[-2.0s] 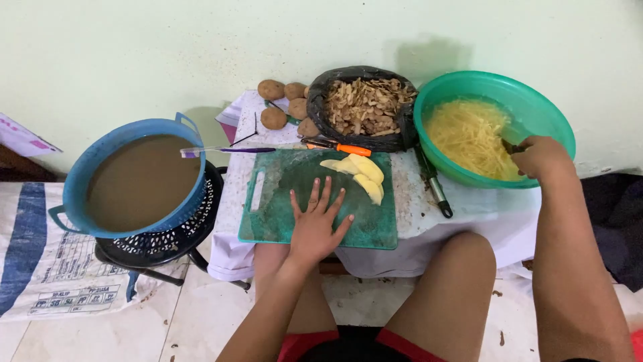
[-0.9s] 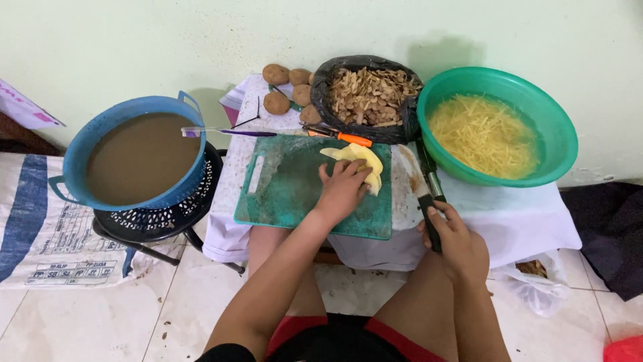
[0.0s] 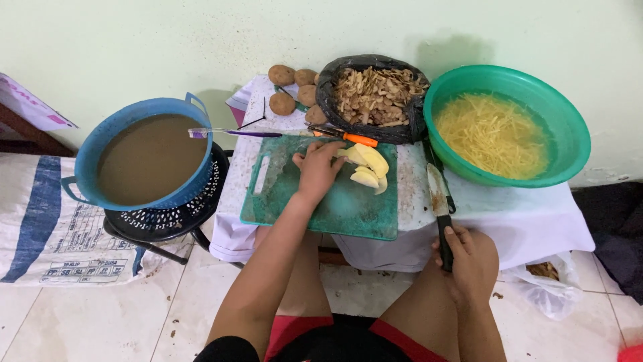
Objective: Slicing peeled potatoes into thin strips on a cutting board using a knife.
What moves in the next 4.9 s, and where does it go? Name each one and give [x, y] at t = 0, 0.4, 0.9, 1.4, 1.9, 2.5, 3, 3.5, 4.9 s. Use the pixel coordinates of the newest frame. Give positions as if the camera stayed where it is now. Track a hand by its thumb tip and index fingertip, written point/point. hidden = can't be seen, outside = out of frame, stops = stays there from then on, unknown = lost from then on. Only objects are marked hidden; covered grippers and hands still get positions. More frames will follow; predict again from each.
black-handled knife: [442, 215] [441, 216] [438, 216] [377, 218] [364, 217] [352, 207] [360, 217] [353, 210] [360, 227]
peeled potato slice: [364, 180] [364, 180] [365, 181] [340, 200] stops
left hand: [343, 161]/[343, 145] [337, 158]/[330, 138] [356, 183]/[360, 180] [333, 206]/[340, 195] [340, 204]/[341, 187] [339, 204]/[340, 193] stops
right hand: [452, 230]/[443, 224] [450, 232]/[443, 227] [447, 232]/[438, 227] [382, 246]/[387, 223] [368, 243]/[369, 219] [355, 235]/[355, 210] [367, 248]/[364, 221] [357, 239]/[357, 211] [368, 267]/[368, 236]

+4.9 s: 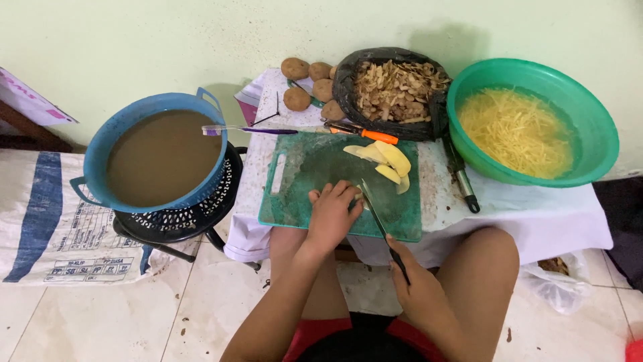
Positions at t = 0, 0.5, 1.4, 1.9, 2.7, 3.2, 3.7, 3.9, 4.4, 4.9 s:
black-handled knife: [384, 230] [382, 221] [383, 223] [378, 217] [382, 225] [377, 221] [381, 223] [377, 219] [384, 230] [378, 219]
right hand: [393, 272]/[392, 240] [390, 252]/[387, 223] [391, 260]/[388, 229] [383, 248]/[382, 221] [389, 258]/[386, 228] [384, 250]/[380, 222] [387, 254]/[384, 226] [384, 250]/[380, 223] [392, 261]/[387, 230] [385, 250]/[382, 221]

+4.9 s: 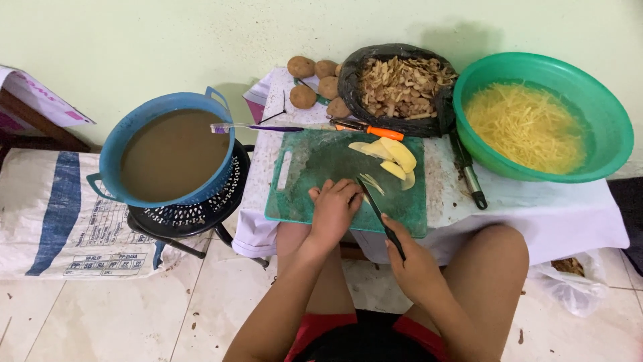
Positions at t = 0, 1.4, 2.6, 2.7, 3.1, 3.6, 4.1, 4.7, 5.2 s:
black-handled knife: [382, 217] [377, 216] [390, 226] [390, 223] [383, 223] [386, 227] [405, 219] [404, 223] [536, 130]
left hand: [360, 197]/[360, 192] [358, 198]/[357, 196] [359, 199]/[358, 199] [359, 200]/[358, 198] [358, 199]/[358, 197] [358, 198]/[358, 198] [366, 190]/[365, 189] [360, 182]/[361, 174] [368, 197]/[374, 185]
right hand: [388, 248]/[386, 219] [384, 249]/[381, 219] [396, 255]/[393, 228] [396, 251]/[392, 224] [389, 249]/[386, 222] [393, 258]/[389, 228] [413, 238]/[410, 216] [419, 234]/[408, 214] [539, 148]/[547, 133]

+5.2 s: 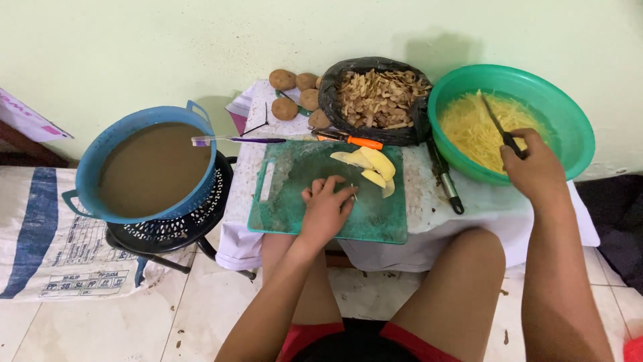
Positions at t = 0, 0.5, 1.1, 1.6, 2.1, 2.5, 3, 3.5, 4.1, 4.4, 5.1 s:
black-handled knife: [503, 134] [522, 141] [388, 228] [427, 201] [499, 150] [527, 155] [403, 216] [372, 223] [373, 219] [368, 217] [375, 224]
peeled potato slice: [374, 178] [374, 178] [374, 178] [374, 178] [374, 178] [379, 184] [352, 204] stops
left hand: [350, 202]/[356, 190] [350, 202]/[350, 197] [343, 196]/[345, 194] [340, 190]/[344, 182] [353, 186]/[352, 175] [373, 189]/[375, 177] [355, 205]/[348, 194] [350, 212]/[351, 203] stops
right hand: [507, 151]/[514, 136] [538, 166]/[538, 148] [399, 240]/[399, 228] [443, 214]/[443, 203] [508, 164]/[513, 151] [543, 174]/[547, 159] [419, 234]/[416, 220] [378, 254]/[375, 223] [378, 246]/[375, 217] [374, 245]/[371, 217] [382, 252]/[376, 224]

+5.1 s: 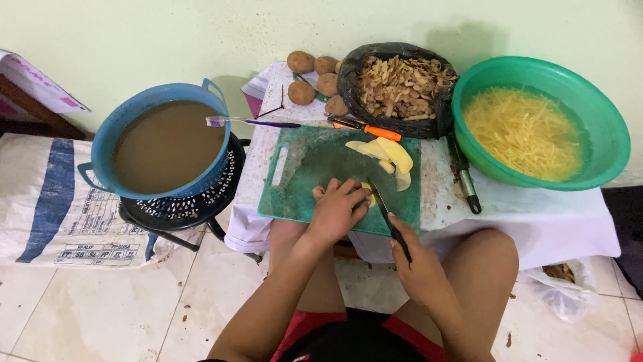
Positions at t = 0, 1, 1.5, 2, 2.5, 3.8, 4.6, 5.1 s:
right hand: [394, 248]/[390, 219] [395, 247]/[393, 220] [389, 227]/[385, 202] [394, 257]/[392, 229] [391, 251]/[388, 221] [394, 252]/[390, 222] [401, 262]/[399, 229] [394, 251]/[390, 220]

